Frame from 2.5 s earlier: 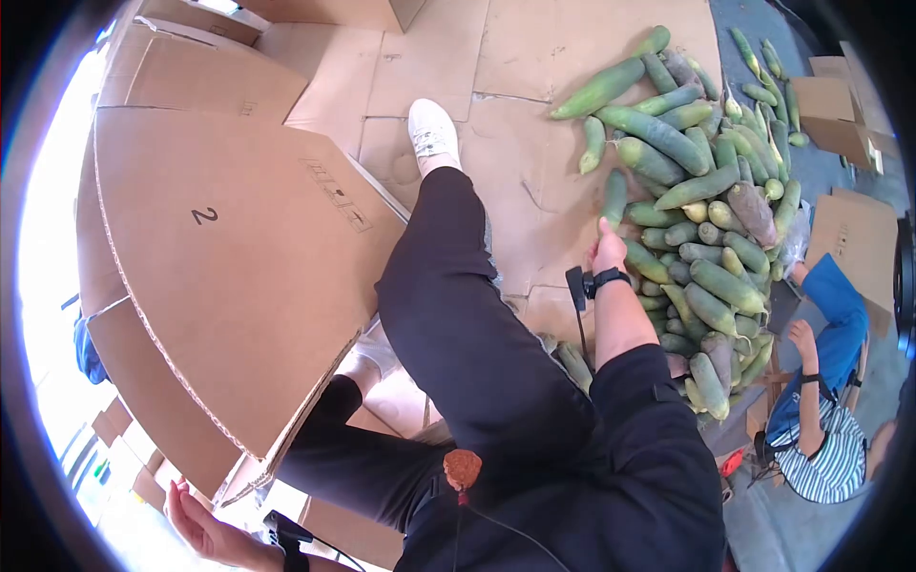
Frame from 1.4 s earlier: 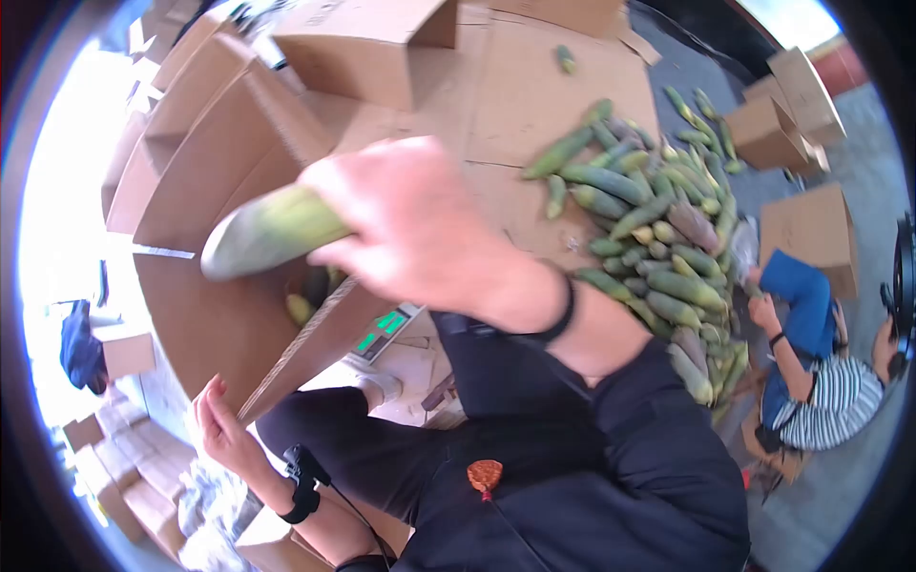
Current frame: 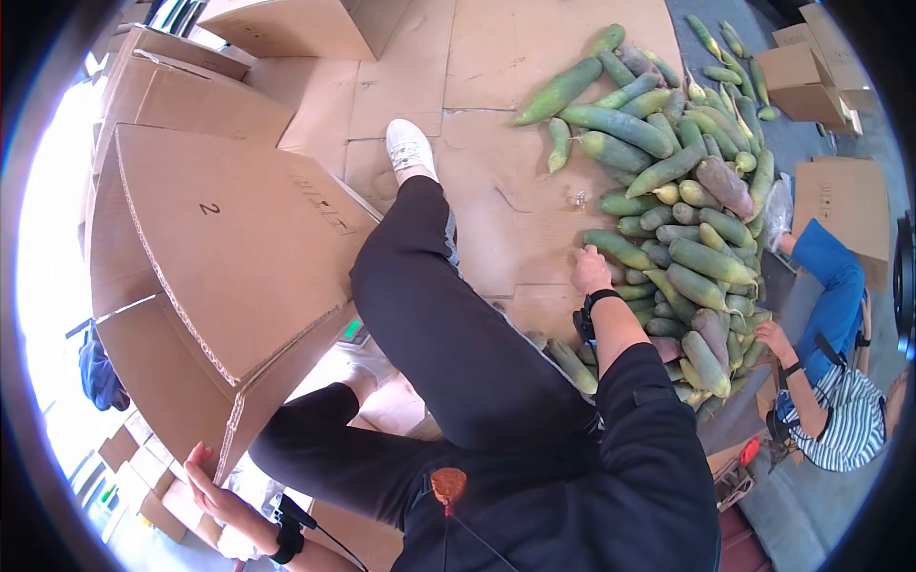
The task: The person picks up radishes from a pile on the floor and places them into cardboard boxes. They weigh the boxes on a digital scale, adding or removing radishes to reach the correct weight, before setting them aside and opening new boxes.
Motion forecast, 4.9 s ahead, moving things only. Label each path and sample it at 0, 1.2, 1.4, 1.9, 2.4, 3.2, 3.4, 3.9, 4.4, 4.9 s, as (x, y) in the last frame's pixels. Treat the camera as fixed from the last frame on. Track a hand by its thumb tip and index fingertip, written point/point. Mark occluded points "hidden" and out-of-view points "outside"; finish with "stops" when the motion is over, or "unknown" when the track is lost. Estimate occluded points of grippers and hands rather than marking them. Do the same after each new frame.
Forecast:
small green radish: (608, 272) (578, 290) (547, 261) hidden hidden hidden hidden hidden hidden hidden
pale gray-green radish: (706, 363) (706, 363) (706, 363) (706, 363) (706, 363) (706, 363) (701, 357) (677, 340) (223, 427) hidden
left hand: (182, 465)/(197, 447) (184, 468)/(196, 455) (181, 471)/(194, 456) (185, 468)/(196, 453) (184, 466)/(197, 446) (183, 467)/(194, 445) (184, 462)/(195, 442) (184, 468)/(195, 450) (187, 469)/(197, 454) (188, 476)/(184, 464)
right hand: (581, 267)/(577, 260) (589, 271)/(585, 270) (565, 254)/(564, 248) unknown

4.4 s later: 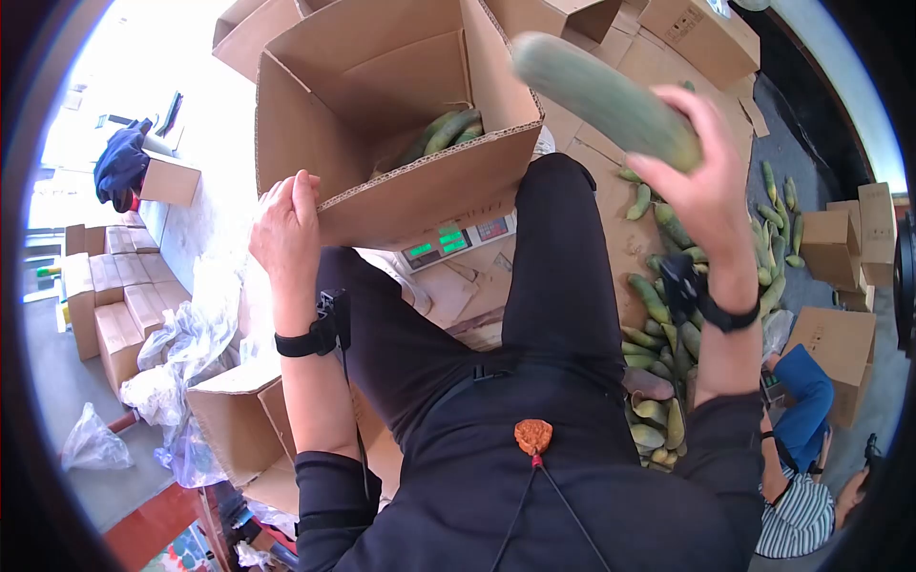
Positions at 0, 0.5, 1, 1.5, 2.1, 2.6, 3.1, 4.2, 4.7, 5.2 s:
long tapered green radish: hidden hidden hidden hidden hidden (703, 391) (771, 188) (438, 144) stops
left hand: (299, 176)/(309, 184) (295, 180)/(299, 172) (296, 180)/(292, 170) (308, 177)/(304, 172) (298, 184)/(297, 175) (308, 177)/(306, 177) (305, 180)/(304, 179) (300, 190)/(299, 188) (234, 288)/(222, 275) (262, 462)/(237, 473)
right hand: (645, 160)/(660, 104) (502, 117)/(492, 109) (660, 308)/(662, 298) (651, 395)/(661, 383) (672, 412)/(677, 402) (687, 426)/(697, 412) (839, 247)/(838, 217) (567, 97)/(563, 83) (555, 89)/(549, 80) (521, 80)/(518, 59)

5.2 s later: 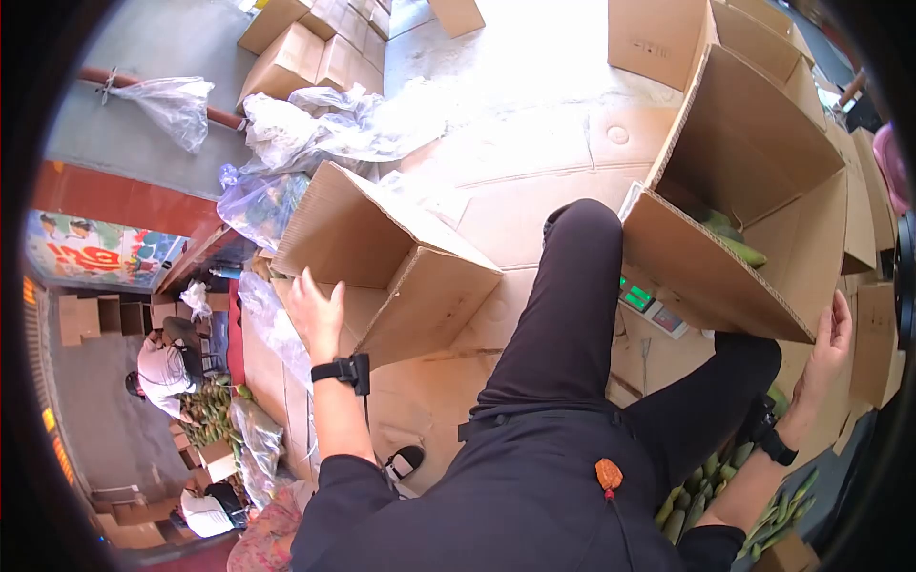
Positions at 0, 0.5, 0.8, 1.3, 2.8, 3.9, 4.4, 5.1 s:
cardboard box marked 2: (744, 207) (744, 207) (744, 207) (744, 207) (745, 210) (685, 146) (470, 168) (370, 361)
open brown cardboard box: (384, 272) (385, 265) (397, 206) (553, 51) (648, 42) (644, 51) stops
left hand: (339, 289)/(304, 272) (322, 336)/(321, 330) (313, 270)/(317, 264) (458, 62)/(461, 63) (664, 114)/(660, 97) (574, 97)/(569, 101) (348, 193)/(345, 195) (296, 397)/(290, 390)
right hand: (830, 309)/(836, 292) (824, 299)/(838, 278) (822, 300)/(835, 273) (824, 301)/(837, 274) (823, 294)/(835, 272) (810, 184)/(808, 185) (591, 158)/(597, 163) (406, 388)/(415, 384)

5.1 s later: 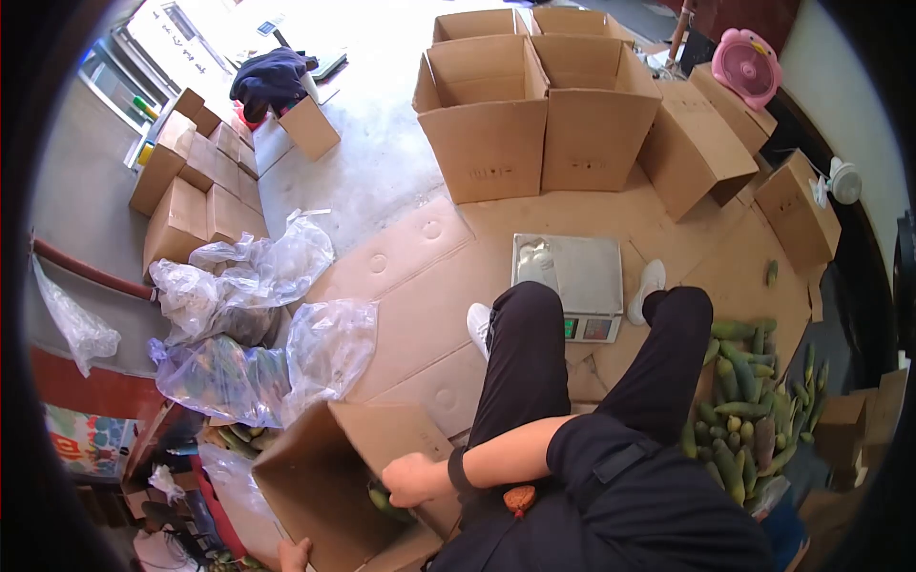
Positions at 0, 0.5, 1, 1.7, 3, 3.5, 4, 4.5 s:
cardboard box marked 2: (358, 486) (370, 487) (402, 462) stops
open brown cardboard box: (482, 122) (482, 122) (482, 122) (485, 107) (592, 182) (613, 207) (610, 225) (610, 225)
left hand: (308, 543)/(299, 540) (300, 542)/(292, 543) (394, 219)/(385, 184) (482, 129)/(482, 130) (605, 254)/(620, 241) (633, 296)/(641, 291) (720, 338)/(726, 333) (772, 447)/(773, 414)
right hand: (403, 492)/(409, 486) (485, 314)/(496, 319) (619, 289)/(619, 299) (606, 286)/(604, 290) (597, 343)/(585, 332) (602, 325)/(594, 313) (569, 335)/(572, 321) (599, 331)/(601, 323)

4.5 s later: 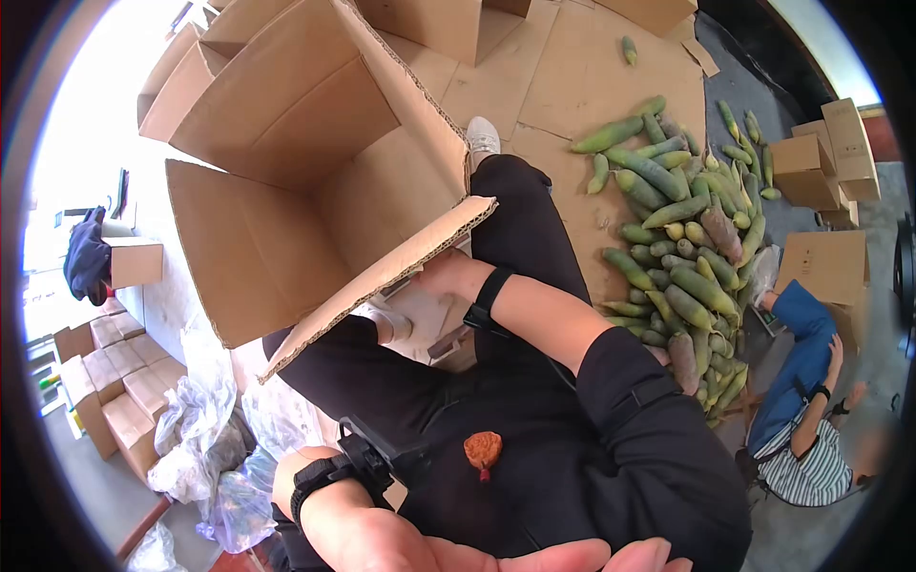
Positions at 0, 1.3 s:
left hand: outside/(545, 533) (324, 336)/(302, 311)
right hand: (416, 277)/(417, 261) (597, 206)/(591, 196)

